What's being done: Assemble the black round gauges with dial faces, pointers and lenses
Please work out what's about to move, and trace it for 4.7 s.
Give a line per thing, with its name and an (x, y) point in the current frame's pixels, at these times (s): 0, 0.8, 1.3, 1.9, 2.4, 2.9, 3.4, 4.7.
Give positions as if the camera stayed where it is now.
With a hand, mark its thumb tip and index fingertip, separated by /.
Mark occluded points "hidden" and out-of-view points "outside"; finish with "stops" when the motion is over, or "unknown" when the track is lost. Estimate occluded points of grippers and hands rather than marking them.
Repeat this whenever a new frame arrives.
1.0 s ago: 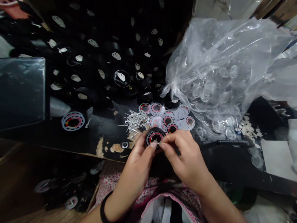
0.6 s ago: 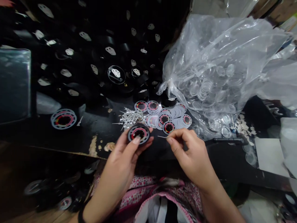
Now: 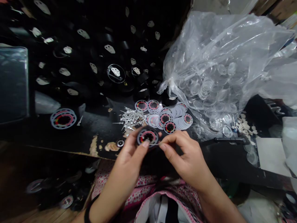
black round gauge housing: (148, 138) (149, 147) (148, 154) (157, 147) (163, 146) (161, 145) (163, 149) (152, 134)
white pointer needle: (155, 144) (152, 151) (154, 149) (157, 147) (162, 145) hidden hidden hidden
left hand: (147, 139)/(146, 128) (154, 151)/(152, 143) (152, 159)/(151, 143) (153, 141)/(155, 139) (161, 143)/(165, 141) (162, 144)/(163, 142) (161, 145)/(164, 142) (155, 132)/(153, 128)
right hand: (162, 143)/(162, 148) (159, 149)/(161, 159) (160, 153)/(162, 165) (247, 135)/(242, 131) (178, 145)/(169, 156) unknown

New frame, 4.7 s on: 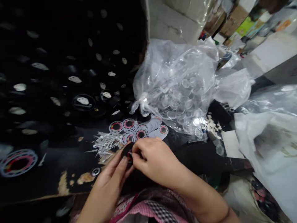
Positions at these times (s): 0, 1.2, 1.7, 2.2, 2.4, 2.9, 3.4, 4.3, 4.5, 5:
black round gauge housing: hidden hidden (152, 121) (128, 147) (119, 171) (115, 162) (121, 155) (91, 184) (72, 191) (96, 165)
printed dial face: hidden hidden hidden hidden (139, 135) (138, 151) (125, 156) (92, 186) (72, 191) (96, 165)
left hand: (131, 152)/(130, 148) (137, 157)/(136, 144) unknown
right hand: (137, 150)/(137, 154) (129, 135)/(132, 145) (136, 125)/(142, 119) (129, 154)/(130, 128) (127, 172)/(126, 144) (138, 145)/(139, 145) (127, 149)/(133, 151) (112, 169)/(109, 169) (107, 158)/(109, 158) (118, 156)/(119, 158)

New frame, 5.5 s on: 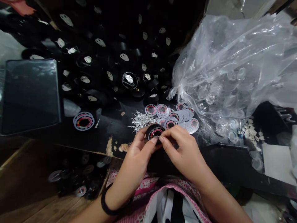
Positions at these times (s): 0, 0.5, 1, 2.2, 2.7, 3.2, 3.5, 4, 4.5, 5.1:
black round gauge housing: (155, 134) (157, 136) (155, 140) (175, 145) (175, 144) (171, 138) (172, 140) (166, 139) (166, 138) (166, 142)
printed dial face: (155, 134) (158, 137) (156, 142) (175, 145) (175, 144) (171, 138) (172, 141) (166, 139) (166, 138) (166, 142)
white pointer needle: (157, 137) (158, 140) (156, 144) (175, 144) (175, 143) (171, 139) (172, 141) (169, 140) (166, 139) (167, 142)
slim dark metal pressing tool: (233, 146) (233, 146) (233, 146) hidden (221, 138) (238, 144) stops
left hand: (158, 134)/(155, 127) (159, 140)/(156, 132) (156, 143)/(154, 134) (172, 141)/(175, 140) (172, 142)/(176, 141) (165, 135)/(169, 131) (170, 137)/(172, 131) (165, 137)/(167, 137) (165, 139)/(163, 132) (167, 138)/(167, 136)
right hand: (161, 137)/(160, 142) (163, 139)/(165, 147) (157, 144)/(163, 154) unknown

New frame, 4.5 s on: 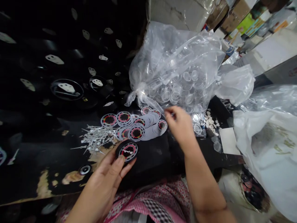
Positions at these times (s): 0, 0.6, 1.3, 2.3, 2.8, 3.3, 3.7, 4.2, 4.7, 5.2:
black round gauge housing: (127, 151) (127, 155) (126, 154) (76, 170) hidden hidden hidden hidden hidden hidden
black round gauge housing: hidden hidden hidden hidden hidden hidden hidden (74, 122) (100, 170) (38, 159)
printed dial face: hidden hidden hidden hidden hidden hidden hidden hidden (129, 137) (136, 136)
clear round lens: hidden (171, 111) (126, 151) (78, 171) hidden hidden hidden hidden hidden hidden
left hand: (125, 153)/(125, 145) (126, 151)/(128, 148) (123, 148)/(129, 141) (84, 167)/(93, 140) (5, 198)/(2, 156) unknown
right hand: (165, 114)/(161, 115) (169, 112)/(169, 108) (135, 152)/(121, 142) (60, 137)/(89, 152) unknown

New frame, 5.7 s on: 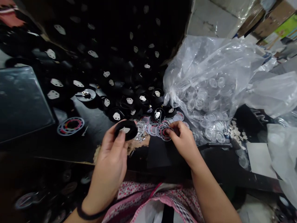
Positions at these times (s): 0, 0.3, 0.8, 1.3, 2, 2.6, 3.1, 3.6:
black round gauge housing: (126, 130) (135, 145) (143, 142) (149, 147) (122, 151) (130, 145) (143, 141) (151, 144)
printed dial face: (165, 131) (168, 131) (160, 141) (150, 149) (119, 151) (122, 147) (141, 142) (151, 146)
white pointer needle: hidden hidden hidden hidden hidden hidden (144, 145) (151, 149)
left hand: (125, 130)/(125, 124) (128, 140)/(137, 137) (135, 139)/(143, 135) (147, 151)/(149, 138) (121, 149)/(125, 142) (126, 146)/(130, 138) (142, 141)/(141, 133) (153, 147)/(151, 140)
right hand: (168, 130)/(169, 129) (172, 126)/(172, 128) (162, 137)/(159, 134) (152, 143)/(157, 144) (143, 138)/(144, 138) (145, 143)/(146, 143) (148, 145)/(148, 148) (157, 147)/(157, 152)

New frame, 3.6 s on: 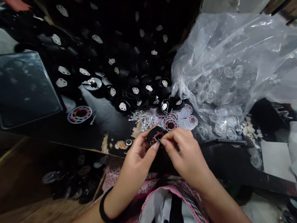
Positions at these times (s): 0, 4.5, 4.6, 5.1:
black round gauge housing: (156, 136) hidden (168, 142) (169, 144)
printed dial face: (157, 138) hidden (168, 142) (169, 146)
white pointer needle: (157, 141) hidden (168, 142) (169, 145)
slim dark metal pressing tool: (231, 142) (241, 142) (245, 140) (247, 143)
right hand: (163, 139)/(163, 145) (238, 142)/(234, 138) (239, 141)/(237, 137) (174, 149)/(169, 148)

